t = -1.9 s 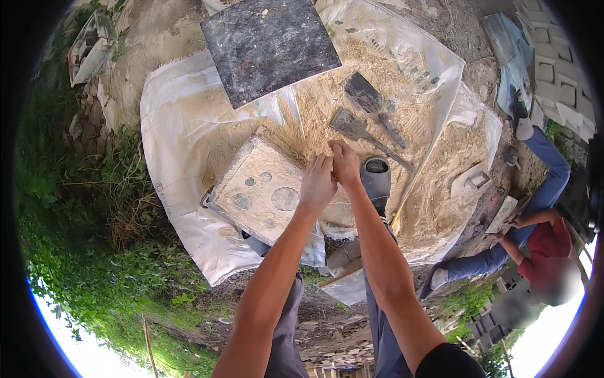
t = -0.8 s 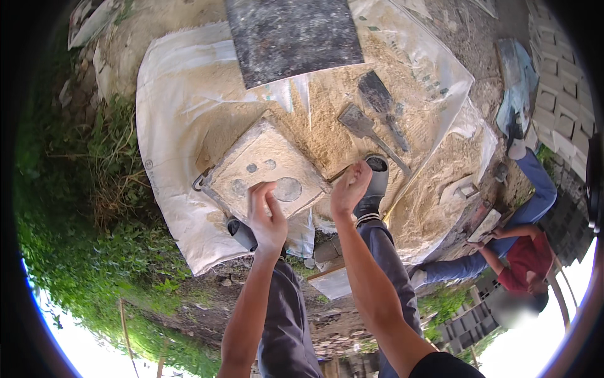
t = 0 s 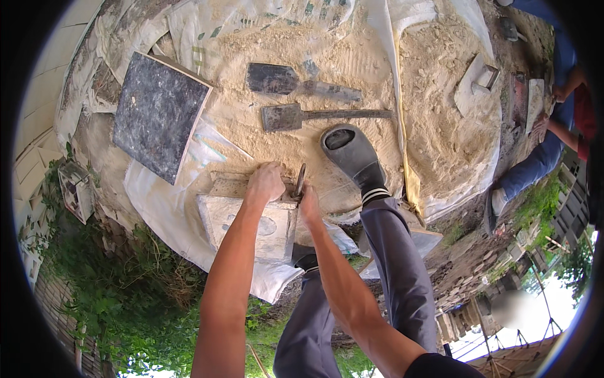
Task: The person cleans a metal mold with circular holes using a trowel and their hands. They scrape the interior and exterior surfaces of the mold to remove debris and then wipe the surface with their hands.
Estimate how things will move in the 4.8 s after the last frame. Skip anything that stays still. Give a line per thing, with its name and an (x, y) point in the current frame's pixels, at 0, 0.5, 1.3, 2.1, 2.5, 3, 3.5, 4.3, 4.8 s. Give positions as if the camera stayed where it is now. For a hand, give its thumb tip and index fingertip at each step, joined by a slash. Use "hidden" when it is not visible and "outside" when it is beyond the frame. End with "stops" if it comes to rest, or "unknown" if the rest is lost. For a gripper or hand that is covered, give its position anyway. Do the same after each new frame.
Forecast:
left hand: (276, 179)/(280, 170) (282, 172)/(282, 169) (211, 176)/(211, 177) (209, 170)/(222, 174) (204, 179)/(218, 179) (272, 261)/(284, 251) (283, 243)/(281, 232) (282, 240)/(284, 226) (281, 239)/(281, 225)
right hand: (309, 181)/(294, 186) (341, 150)/(339, 141) (259, 163)/(256, 161) (278, 172)/(285, 167) (280, 164)/(281, 162) (305, 172)/(309, 172) (312, 168)/(304, 169) (313, 162)/(311, 166) (314, 160)/(308, 166)

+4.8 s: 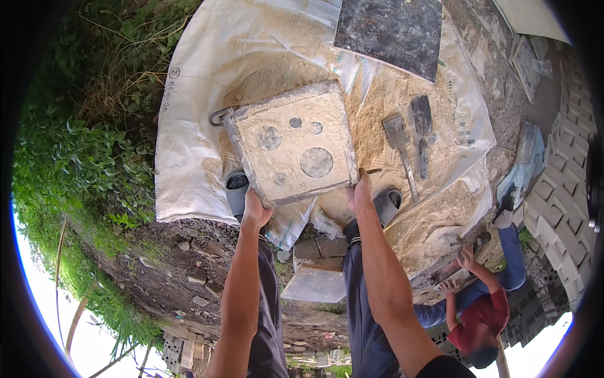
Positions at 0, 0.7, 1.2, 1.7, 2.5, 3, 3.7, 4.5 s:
square metal mold with circular holes: (292, 146) (288, 148) (288, 146) (282, 128) (279, 127) (274, 124) (285, 114) (366, 76)
left hand: (258, 179)/(269, 170) (246, 178)/(257, 169) (247, 171)/(260, 169) (229, 171)/(239, 171) (245, 192)/(248, 180) (239, 145)/(217, 120) (231, 158)/(216, 94) (260, 122)/(263, 73)
right hand: (359, 167)/(350, 165) (356, 178)/(349, 174) (358, 186)/(347, 178) (332, 183)/(365, 155) (347, 127)/(347, 111) (343, 129)/(349, 101) (350, 139)/(354, 92) (410, 173)/(417, 119)

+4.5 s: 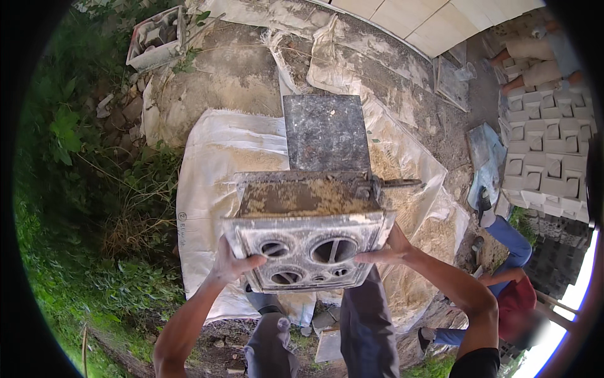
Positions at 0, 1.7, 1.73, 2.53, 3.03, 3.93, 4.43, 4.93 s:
square metal mold with circular holes: (307, 236) (330, 131) (332, 130) (326, 149) (325, 145) (321, 158) (338, 147) (340, 145)
left hand: (264, 259)/(252, 221) (275, 132)/(278, 145) (273, 134)/(280, 145) (269, 151)/(279, 152) (279, 94)/(299, 99) (289, 94)/(300, 105) (273, 162)/(268, 169) (329, 241)/(319, 232)
right hand: (357, 257)/(357, 217) (367, 127)/(360, 140) (374, 126)/(361, 138) (357, 141)/(354, 143) (355, 118)/(353, 118) (357, 132)/(353, 130) (377, 155)/(365, 163) (404, 211)/(397, 217)

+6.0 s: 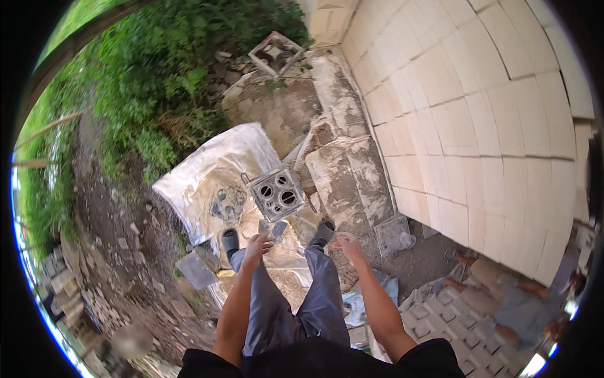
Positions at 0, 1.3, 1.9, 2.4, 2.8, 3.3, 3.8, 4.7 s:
flat trowel with long thin handle: (263, 229) (263, 229) (263, 229) (263, 229) (256, 245) (265, 192) (300, 157) (319, 187)
left hand: (264, 235)/(268, 235) (300, 218)/(302, 218) (276, 232)/(276, 230) (271, 240)/(266, 237) (263, 248)/(260, 248) (266, 225)/(271, 224) (267, 213)/(276, 219) (274, 212)/(278, 217)
right hand: (339, 236)/(337, 234) (315, 152)/(313, 152) (270, 209)/(267, 209) (272, 237)/(266, 238) (280, 243)/(276, 239) (276, 195)/(280, 189) (297, 167)/(306, 165) (310, 197)/(324, 191)

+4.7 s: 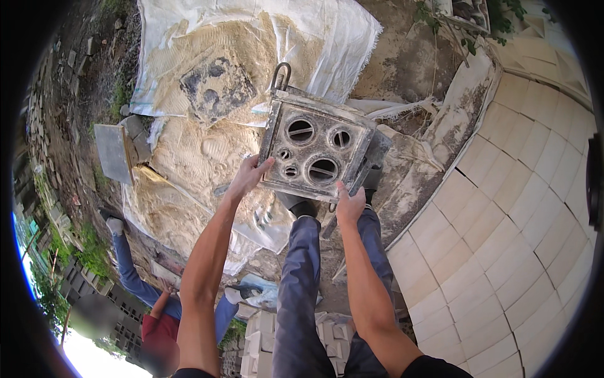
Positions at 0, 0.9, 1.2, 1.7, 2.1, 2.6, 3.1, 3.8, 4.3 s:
flat trowel with long thin handle: (361, 178) (395, 145) (368, 163) (366, 171) (374, 160) (380, 148) (355, 136) (326, 137) (307, 144)
left hand: (272, 159)/(268, 166) (291, 158)/(261, 145) unknown
right hand: (339, 181)/(359, 186) (386, 169)/(386, 169) (374, 185)/(380, 184) (379, 188)/(386, 187) (385, 178)/(391, 177) (387, 169)/(393, 169) (358, 163)/(365, 162) (337, 161)/(346, 160) (315, 161)/(326, 158)

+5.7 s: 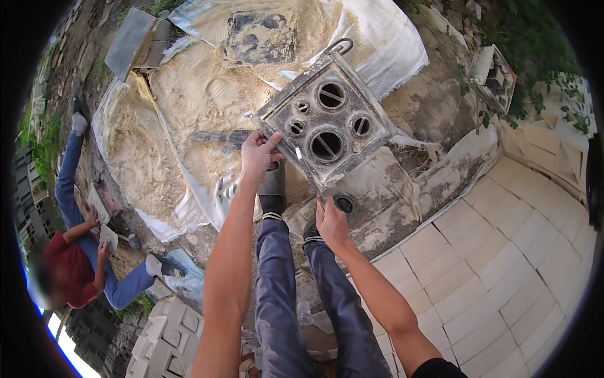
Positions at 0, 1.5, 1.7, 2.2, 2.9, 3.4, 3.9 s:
flat trowel with long thin handle: (311, 177) (334, 157) (316, 153) (326, 141) (345, 137) (371, 157) (359, 150)
left hand: (278, 133)/(273, 137) (277, 134)/(272, 139) (277, 134)/(271, 141) (280, 136)/(274, 141) (278, 137)/(273, 141) (277, 136)/(270, 142) (289, 146)/(284, 152)
right hand: (316, 204)/(324, 204) (343, 184)/(351, 186) (330, 180)/(338, 181) (333, 166)/(342, 167) (351, 161)/(359, 157) (372, 181)/(379, 181) (365, 166)/(374, 165)

